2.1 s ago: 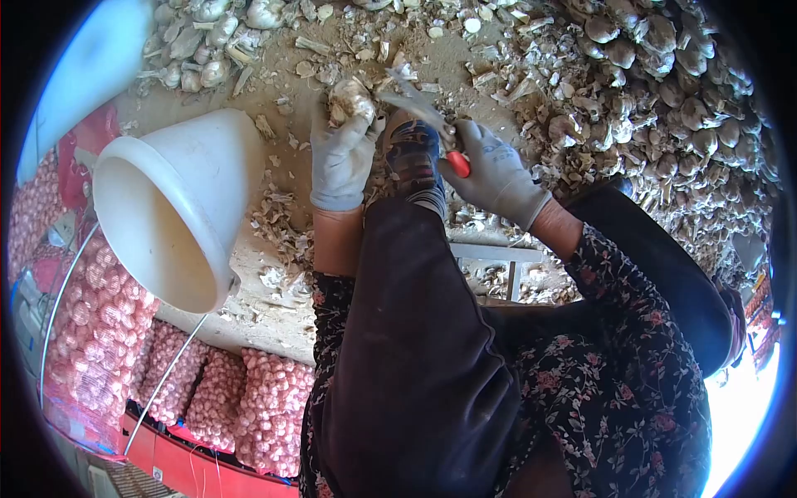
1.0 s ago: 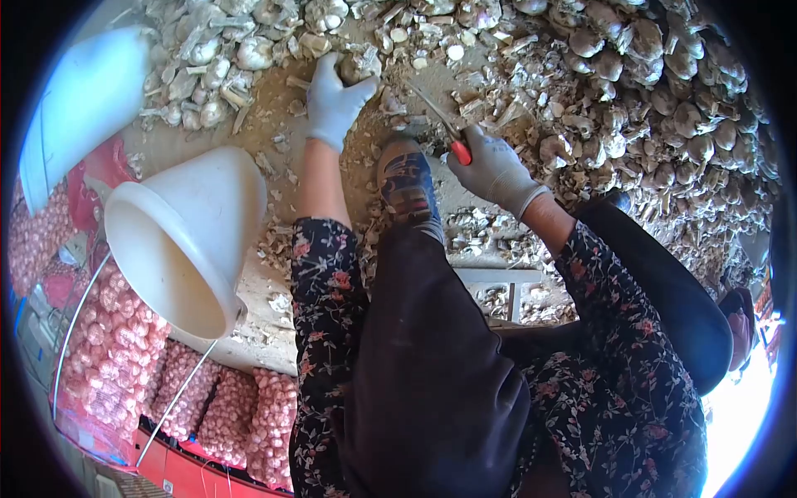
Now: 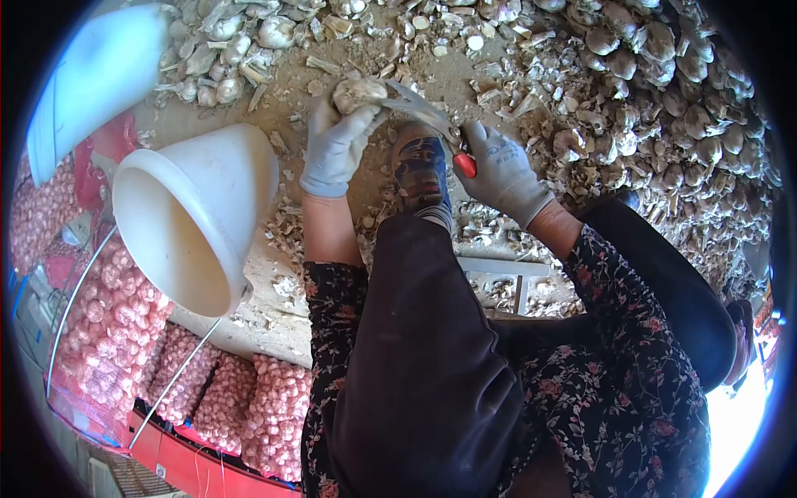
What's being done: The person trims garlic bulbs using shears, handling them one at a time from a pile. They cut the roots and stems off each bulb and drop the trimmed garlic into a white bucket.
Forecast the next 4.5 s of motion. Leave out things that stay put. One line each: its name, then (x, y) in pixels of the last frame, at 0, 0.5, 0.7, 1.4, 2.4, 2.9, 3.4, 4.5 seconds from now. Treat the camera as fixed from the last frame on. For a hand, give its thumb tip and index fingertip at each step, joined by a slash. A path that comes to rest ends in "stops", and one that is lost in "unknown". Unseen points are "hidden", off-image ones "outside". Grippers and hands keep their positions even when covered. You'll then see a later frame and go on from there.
red-handled shears: (451, 133) (449, 132) (443, 145) (466, 148) (455, 132) (442, 107) (435, 108) (429, 112)
garlic bulb: (357, 96) (371, 102) (374, 107) (286, 176) hidden hidden hidden hidden
garlic bulb: (275, 32) (275, 32) (275, 32) (275, 32) (367, 87) (375, 102) stops
left hand: (363, 106)/(353, 74) (395, 122)/(377, 83) (395, 126)/(388, 104) (316, 175)/(263, 154) (383, 102)/(355, 74) (393, 116)/(363, 83) (390, 117)/(364, 86) (386, 115)/(362, 81)
right hand: (457, 162)/(472, 141) (463, 159)/(472, 128) (455, 170)/(467, 149) (474, 169)/(485, 154) (464, 153)/(476, 137) (456, 129)/(466, 106) (449, 129)/(459, 106) (440, 129)/(457, 111)

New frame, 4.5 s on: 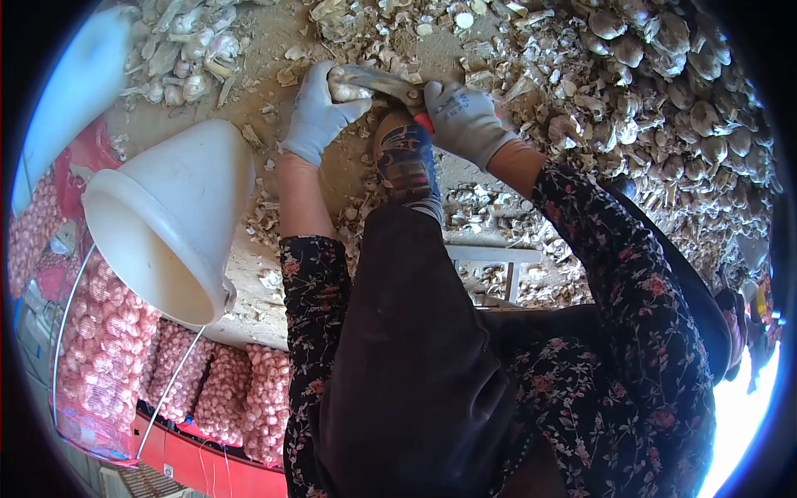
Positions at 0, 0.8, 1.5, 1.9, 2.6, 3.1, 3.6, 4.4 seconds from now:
red-handled shears: (412, 96) (401, 144) (439, 102) (466, 101) (482, 120) (684, 313) outside (382, 66)
garlic bulb: (347, 85) (305, 106) (125, 314) hidden hidden hidden hidden hidden
garlic bulb: outside outside outside outside (305, 80) (72, 309) hidden hidden
left hand: (365, 101)/(338, 65) (280, 122)/(305, 81) (132, 294)/(100, 316) outside (328, 146)/(299, 33) (85, 322)/(88, 321) (257, 142)/(255, 122) (300, 88)/(276, 54)
right hand: (425, 114)/(444, 94) (402, 192)/(411, 174) (421, 131)/(431, 144) (451, 125)/(455, 145) (483, 158)/(522, 127) (634, 361)/(690, 299) (477, 58)/(504, 54) (409, 98)/(402, 43)

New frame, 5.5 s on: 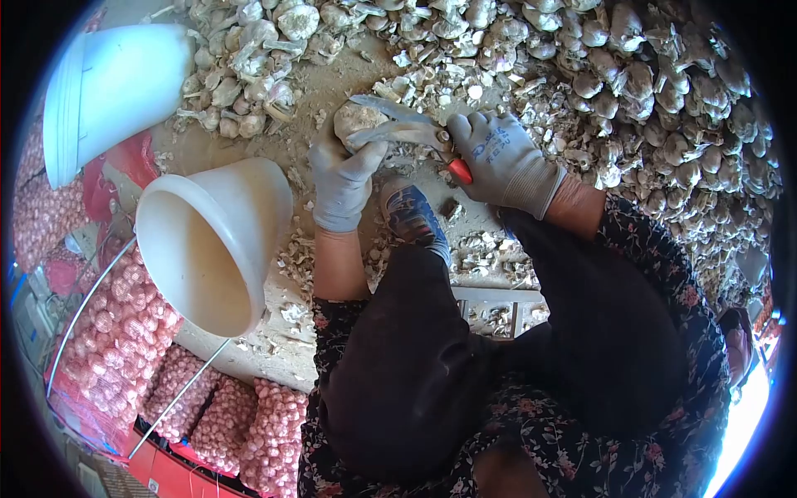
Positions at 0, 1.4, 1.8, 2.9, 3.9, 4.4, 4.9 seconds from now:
red-handled shears: (442, 138) (479, 140) (501, 135) (468, 130) (479, 132) (454, 128) (452, 124)
garlic bulb: hidden (425, 87) (421, 82) (390, 117) hidden hidden hidden
garlic bulb: (280, 97) (280, 97) (280, 97) (280, 97) (283, 104) (358, 111) (376, 111)
left hand: (380, 142)/(367, 106) (364, 102)/(350, 88) (430, 98)/(409, 70) (411, 133)/(386, 99) (297, 112)/(278, 90) (394, 133)/(352, 80) (416, 121)/(358, 88)
right hand: (452, 160)/(460, 123) (487, 154)/(503, 146) (509, 154)/(526, 138) (476, 149)/(485, 115) (490, 152)/(498, 134) (468, 154)/(475, 110) (464, 146)/(475, 122)

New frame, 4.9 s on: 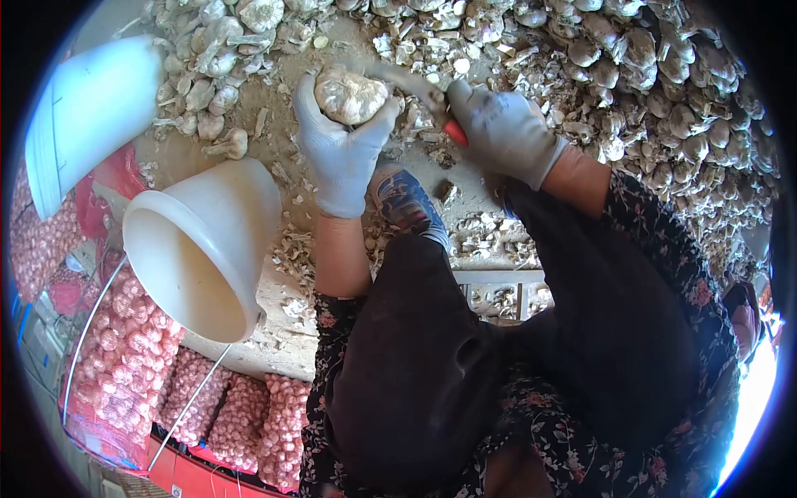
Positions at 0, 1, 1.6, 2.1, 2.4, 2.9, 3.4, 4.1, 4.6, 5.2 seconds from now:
red-handled shears: (437, 102) (461, 118) (460, 112) (455, 123) (486, 122) (450, 140) (461, 131) (441, 109) (459, 110) (430, 135)
garlic bulb: (349, 96) (377, 116) (396, 126) (380, 125) (329, 116) (356, 114) hidden hidden hidden hidden
garlic bulb: (233, 142) (233, 142) (233, 142) (233, 142) (233, 142) (233, 142) (233, 142) (325, 99) (364, 96) (359, 122)
left hand: (394, 103)/(327, 73) (401, 129)/(367, 93) (430, 150)/(386, 98) (417, 146)/(374, 101) (347, 131)/(321, 98) (365, 135)/(346, 96) (242, 147)/(216, 136) (377, 125)/(355, 78) (373, 114)/(351, 80) (332, 120)/(345, 93)
right hand: (452, 125)/(462, 98) (469, 139)/(482, 121) (471, 142)/(483, 120) (469, 135)/(479, 107) (496, 140)/(502, 120) (450, 157)/(465, 137) (468, 158)/(482, 136) (459, 140)/(461, 88) (464, 136)/(481, 114) (432, 175)/(445, 152)

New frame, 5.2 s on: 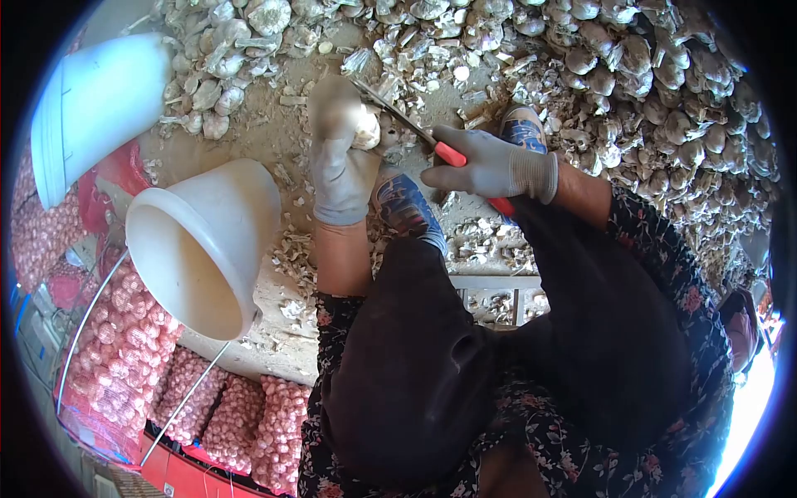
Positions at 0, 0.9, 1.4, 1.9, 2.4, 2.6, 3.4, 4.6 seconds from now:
red-handled shears: (428, 139) (460, 120) (445, 89) (445, 97) (443, 123) (457, 136) (467, 103) (475, 109)
garlic bulb: hidden (232, 38) (338, 78) (357, 95) (346, 106) (295, 125) hidden hidden
garlic bulb: hidden (269, 15) (269, 15) (269, 15) (269, 15) (269, 15) (285, 43) (331, 98)
left hand: (334, 123)/(347, 98) (239, 63)/(225, 33) (372, 100)/(323, 48) (384, 108)/(351, 72) (358, 128)/(340, 87) (312, 145)/(291, 110) (307, 48)/(282, 31) (346, 108)/(338, 82)
right hand: (429, 178)/(442, 156) (466, 157)/(476, 136) (467, 116)/(469, 62) (460, 120)/(475, 101) (449, 152)/(465, 123) (457, 155)/(468, 140) (474, 129)/(488, 112) (485, 129)/(498, 113)

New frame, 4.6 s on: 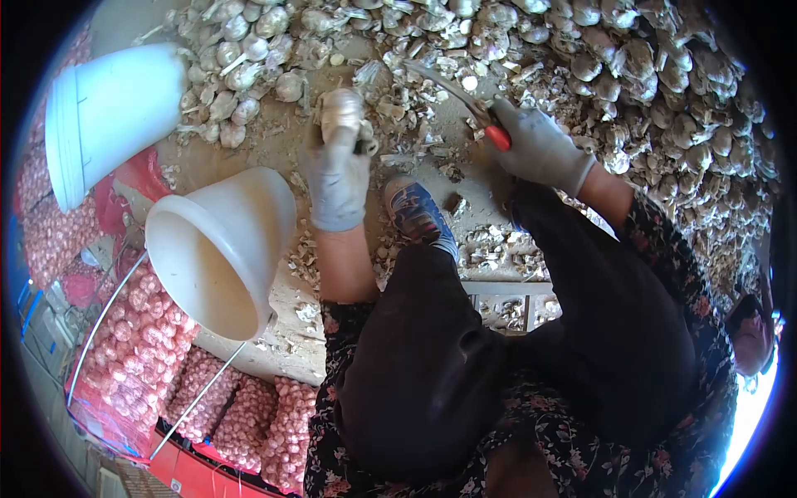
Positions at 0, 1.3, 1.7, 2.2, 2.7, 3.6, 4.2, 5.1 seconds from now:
red-handled shears: (482, 120) (459, 153) (478, 139) (460, 131) (436, 118) (462, 121) (461, 130) (488, 129)
garlic bulb: (342, 112) (365, 130) (182, 272) hidden hidden hidden hidden hidden
garlic bulb: (289, 86) (289, 86) (289, 86) (301, 97) (372, 115) (364, 117) (379, 129) hidden
left hand: (356, 123)/(349, 97) (334, 121)/(388, 114) (180, 264)/(138, 288) (302, 96)/(310, 94) (344, 104)/(364, 95) (379, 131)/(341, 86) (397, 151)/(363, 89) (296, 53)/(272, 38)
right hand: (491, 139)/(504, 123) (458, 164)/(471, 141) (477, 168)/(484, 143) (469, 160)/(478, 133) (439, 147)/(452, 114) (480, 145)/(486, 109) (476, 150)/(482, 112) (495, 150)/(509, 136)

